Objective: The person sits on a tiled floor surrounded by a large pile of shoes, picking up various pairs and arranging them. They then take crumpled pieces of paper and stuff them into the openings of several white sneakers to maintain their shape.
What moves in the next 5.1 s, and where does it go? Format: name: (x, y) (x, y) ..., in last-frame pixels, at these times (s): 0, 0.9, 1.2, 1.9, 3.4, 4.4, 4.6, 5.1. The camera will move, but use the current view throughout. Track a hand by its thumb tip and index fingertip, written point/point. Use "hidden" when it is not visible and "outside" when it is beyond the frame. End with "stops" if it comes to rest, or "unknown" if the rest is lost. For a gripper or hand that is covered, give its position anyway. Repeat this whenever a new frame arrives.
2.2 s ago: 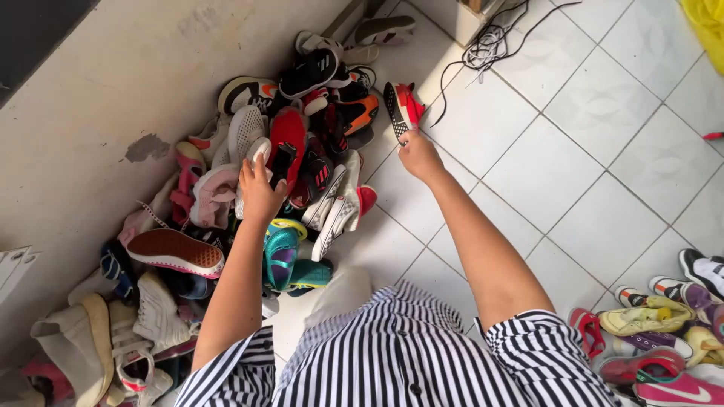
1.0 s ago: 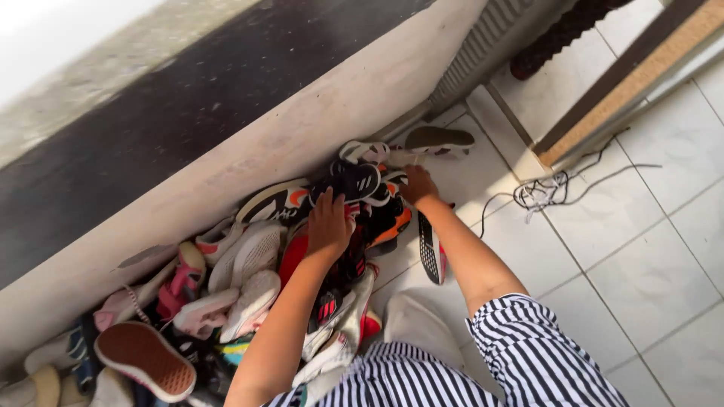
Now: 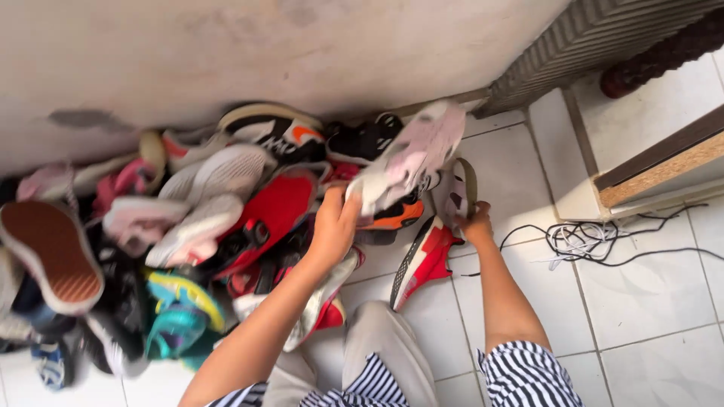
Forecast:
red knit sneaker with black sole: (423, 262) (423, 262) (423, 262) (434, 265) outside outside stops
red knit sneaker with black collar: (269, 217) (269, 217) (269, 217) (269, 217) outside outside stops
lilac and grey strap shoe: (409, 158) outside outside outside stops
lilac and grey strap shoe: (456, 196) (187, 387) (122, 406) (155, 377) stops
pale pink shoe with white sole: (196, 231) (196, 231) (196, 231) (196, 231) (196, 231) (186, 255) (135, 326) outside
pale pink shoe with white sole: (143, 223) (143, 223) (143, 223) (143, 223) (143, 223) (143, 223) (143, 223) (167, 197)
left hand: (355, 195)/(353, 190) outside outside (128, 380)/(96, 382) outside (235, 314)/(215, 295) (224, 308)/(195, 302) outside
right hand: (453, 215)/(477, 205) outside outside (424, 282)/(445, 285) outside/(98, 390) (263, 249)/(254, 229) (214, 323)/(204, 304) (208, 180)/(216, 169)

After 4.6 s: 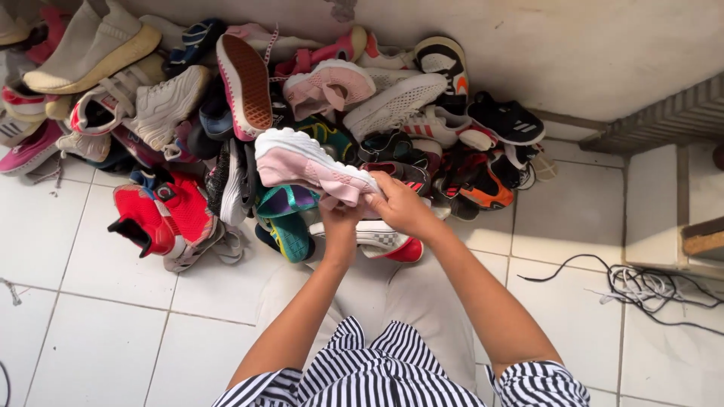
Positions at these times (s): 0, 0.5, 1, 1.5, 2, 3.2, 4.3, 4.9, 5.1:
pale pink shoe with white sole: (317, 168) (162, 264) (148, 217) (150, 225) stops
pale pink shoe with white sole: (329, 88) (346, 97) (195, 201) (182, 205) (182, 205) (182, 205) (182, 205) (182, 205) hidden
pair of white mesh sneakers: (394, 102) (394, 102) (394, 102) (394, 102) (401, 107) (173, 282) (159, 190) (164, 203) (164, 203)
white sneaker with coral stripes: (433, 125) (433, 125) (433, 125) (433, 125) (433, 125) (299, 189) (304, 59) stops
small black sneaker with white stripes: (520, 154) (520, 154) (520, 154) (520, 154) (520, 154) (520, 154) (520, 154) (524, 158) (532, 139)
left hand: (363, 196)/(334, 186) (191, 276)/(188, 280) (168, 236)/(170, 239) (217, 246)/(216, 238) (389, 140)/(391, 83) (171, 269)/(173, 274) (194, 225)/(179, 224) (455, 208)/(463, 193) (498, 176)/(503, 145)
right hand: (369, 197)/(363, 180) (382, 98)/(394, 92) (247, 215)/(253, 207) (321, 239)/(313, 232) (459, 174)/(468, 154) (323, 195)/(340, 192) (361, 105)/(364, 77) (522, 152)/(532, 157) (507, 174)/(516, 171)

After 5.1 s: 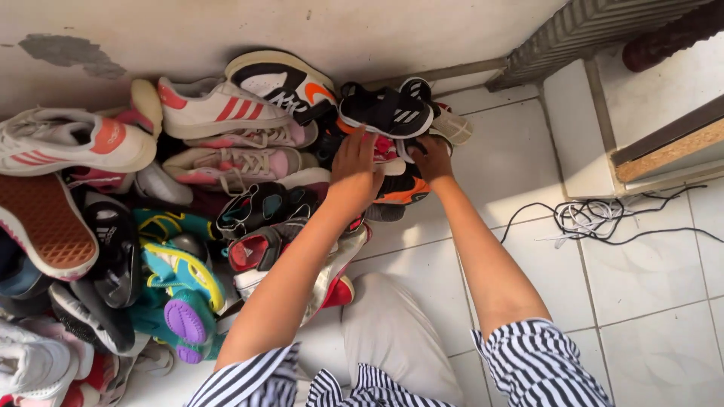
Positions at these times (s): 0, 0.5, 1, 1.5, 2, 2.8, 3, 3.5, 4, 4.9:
small black sneaker with white stripes: (385, 111) (362, 162) (216, 377) outside outside stops
small black sneaker with white stripes: (415, 99) (418, 156) (207, 299) outside (2, 293) stops
pink baby shoe with bow: (385, 153) (385, 153) (385, 153) (385, 153) (385, 153) (358, 145) (337, 149) (155, 331) (190, 352) (204, 364)
black and white sneaker with orange swoosh: hidden hidden hidden hidden (375, 186) (405, 138) (400, 149) (392, 255) (378, 244) (378, 244)
black strap shoe with red stripes: (262, 249) (262, 249) (262, 249) (262, 249) (262, 249) (262, 249) (262, 249) (262, 249) (262, 249) (260, 223)
left hand: (383, 169)/(372, 135) (377, 186)/(358, 181) (230, 396)/(223, 400) outside (120, 312)/(88, 301) (361, 177)/(355, 159) (339, 174)/(329, 162) (172, 355)/(163, 357) (201, 381)/(191, 385) (199, 406)/outside
right hand: (405, 146)/(415, 137) (423, 195)/(425, 187) (272, 346)/(274, 338) (48, 345)/outside (284, 266)/(272, 264) (396, 171)/(396, 138) (409, 171)/(411, 146) (403, 230)/(404, 215) (350, 188)/(370, 175) (281, 214)/(285, 208)

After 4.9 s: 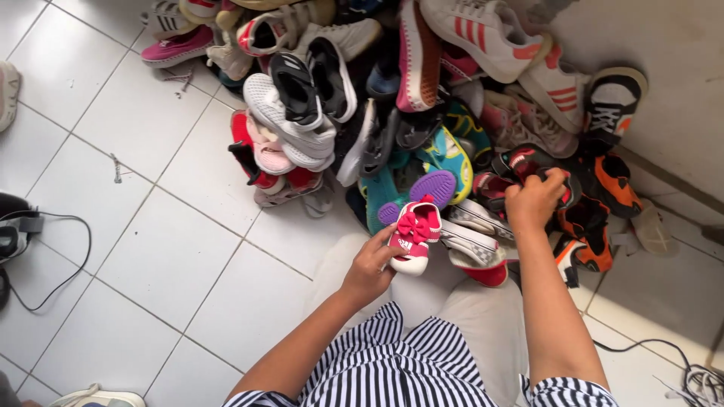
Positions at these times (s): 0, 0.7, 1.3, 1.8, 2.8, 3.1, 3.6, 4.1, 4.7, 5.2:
pink baby shoe with bow: (415, 235) (302, 45) (302, 45) (302, 45) (302, 45) (302, 45) (302, 45) hidden hidden hidden
black and white sneaker with orange swoosh: (568, 260) (568, 260) (568, 260) (562, 268) (568, 281) (568, 281) (568, 281) (568, 281) (568, 281) (556, 269)
black strap shoe with red stripes: (506, 181) (434, 113) (361, 44) (361, 44) (361, 44) (361, 44) (361, 44) hidden hidden hidden
orange and black sneaker: (611, 184) (611, 184) (611, 184) (611, 184) (614, 191) (631, 217) (597, 184) (359, 1) hidden hidden
orange and black sneaker: (588, 235) (588, 235) (588, 235) (588, 235) (590, 229) (594, 246) (561, 243) (411, 73) (422, 122) (417, 105)
checkered slip-on shoe: (481, 218) (481, 218) (481, 218) (477, 222) (481, 232) (489, 233) (452, 185) (291, 39) (303, 66) (303, 66)
left hand: (399, 257)/(405, 251) (316, 109)/(281, 63) (471, 244)/(484, 219) (492, 233)/(504, 211) (488, 244)/(498, 234) (496, 234)/(504, 222) (440, 173)/(443, 164) (328, 67)/(305, 36) (400, 160)/(374, 137) (404, 134)/(373, 119)
right hand: (521, 187)/(532, 186) (383, 74)/(383, 65) (538, 301)/(572, 302) (539, 281)/(552, 280) (592, 219)/(598, 197) (616, 247)/(628, 238) (610, 232)/(605, 216) (368, 56)/(367, 36) (540, 236)/(551, 226) (542, 290)/(571, 278)

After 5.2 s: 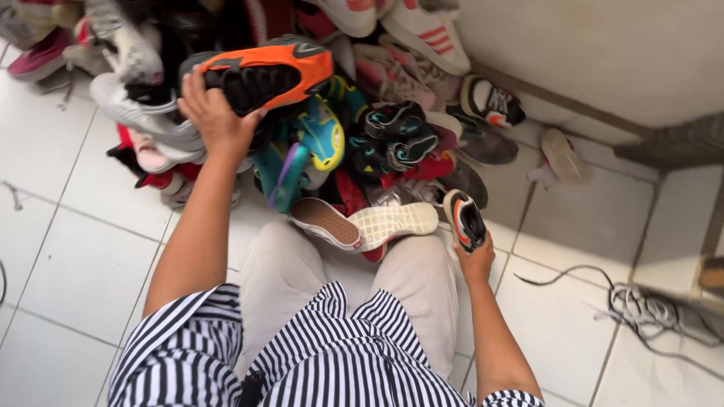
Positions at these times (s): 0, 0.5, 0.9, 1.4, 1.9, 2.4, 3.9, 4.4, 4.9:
black and white sneaker with orange swoosh: (465, 222) (462, 169) (310, 39) (309, 60) stops
orange and black sneaker: (258, 77) (188, 3) (199, 24) (196, 24) (192, 24) stops
checkered slip-on shoe: (326, 224) (326, 224) (326, 224) (326, 224) (326, 224) (326, 224) (313, 234) (280, 197) (251, 149)
teal shoe with purple sole: (288, 176) (288, 176) (288, 176) (288, 176) (301, 208) (277, 144) (254, 190) stops
teal and yellow sandal: (268, 168) (268, 168) (268, 168) (268, 168) (287, 162) (215, 88) (255, 49) stops
coral and pink slip-on sneaker: (394, 223) (394, 223) (394, 223) (399, 229) (408, 220) (434, 80) (361, 78) stops
grey slip-on sneaker with mint trim: (464, 181) (464, 181) (464, 181) (464, 181) (464, 181) hidden (476, 195) (498, 193) (321, 93)
left hand: (269, 111)/(225, 101) (199, 31)/(144, 11) (227, 46)/(187, 12) (308, 207)/(301, 174) (310, 211)/(296, 183) (288, 155)/(251, 124) (299, 224)/(280, 206) (270, 194)/(255, 171) (232, 146)/(210, 124)
right hand: (455, 245)/(482, 228) (463, 200)/(495, 184) (304, 71)/(331, 43) (339, 247)/(339, 225) (397, 232)/(390, 219) (456, 137)/(488, 128) (488, 208)/(492, 212) (514, 237)/(525, 235) (375, 73)/(381, 61)

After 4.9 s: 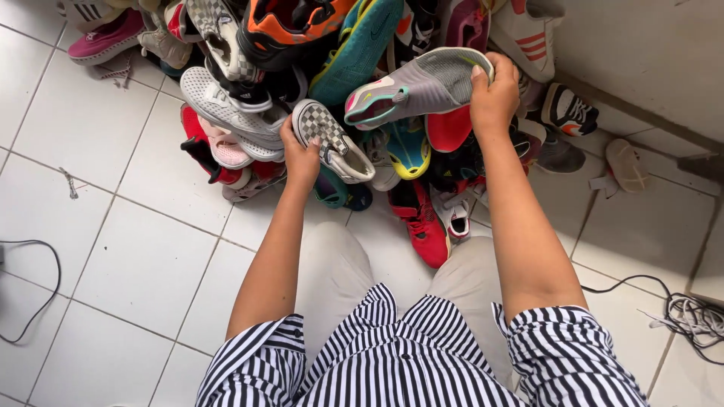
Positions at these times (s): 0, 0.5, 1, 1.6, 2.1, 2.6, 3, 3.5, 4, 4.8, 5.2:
pink baby shoe with cream sole: (626, 165) (626, 165) (626, 165) (626, 165) (626, 165) (626, 165) (626, 165) (606, 165) (560, 206) (532, 55) (545, 181)
black and white sneaker with orange swoosh: (568, 110) (568, 110) (568, 110) (568, 110) (568, 110) (568, 110) (568, 110) (552, 118) (584, 107) (357, 58) (324, 50)
checkered slip-on shoe: (333, 141) (315, 141) (340, 143) stops
grey slip-on sneaker with mint trim: (419, 88) (396, 100) (396, 100) (413, 90) (379, 112) (414, 102) stops
grey slip-on sneaker with mint trim: (557, 154) (557, 154) (557, 154) (552, 168) (435, 50) (386, 64) (402, 65) stops
left hand: (314, 137)/(293, 114) (307, 153)/(284, 141) (482, 189)/(492, 171) (395, 142)/(385, 118) (359, 141)/(323, 100) (356, 139)/(325, 110) (544, 126)/(561, 107) (516, 124)/(527, 88) (556, 122)/(537, 102) (349, 66)/(335, 59) (350, 36)/(305, 27)
right hand: (476, 71)/(483, 59) (466, 147)/(485, 126) (539, 199)/(542, 188) (560, 180)/(564, 174) (451, 74)/(446, 82) (496, 131)/(486, 110) (598, 192)/(615, 187) (584, 191)/(607, 185) (546, 229)/(556, 226) (515, 79)/(547, 47) (526, 200)/(552, 184)

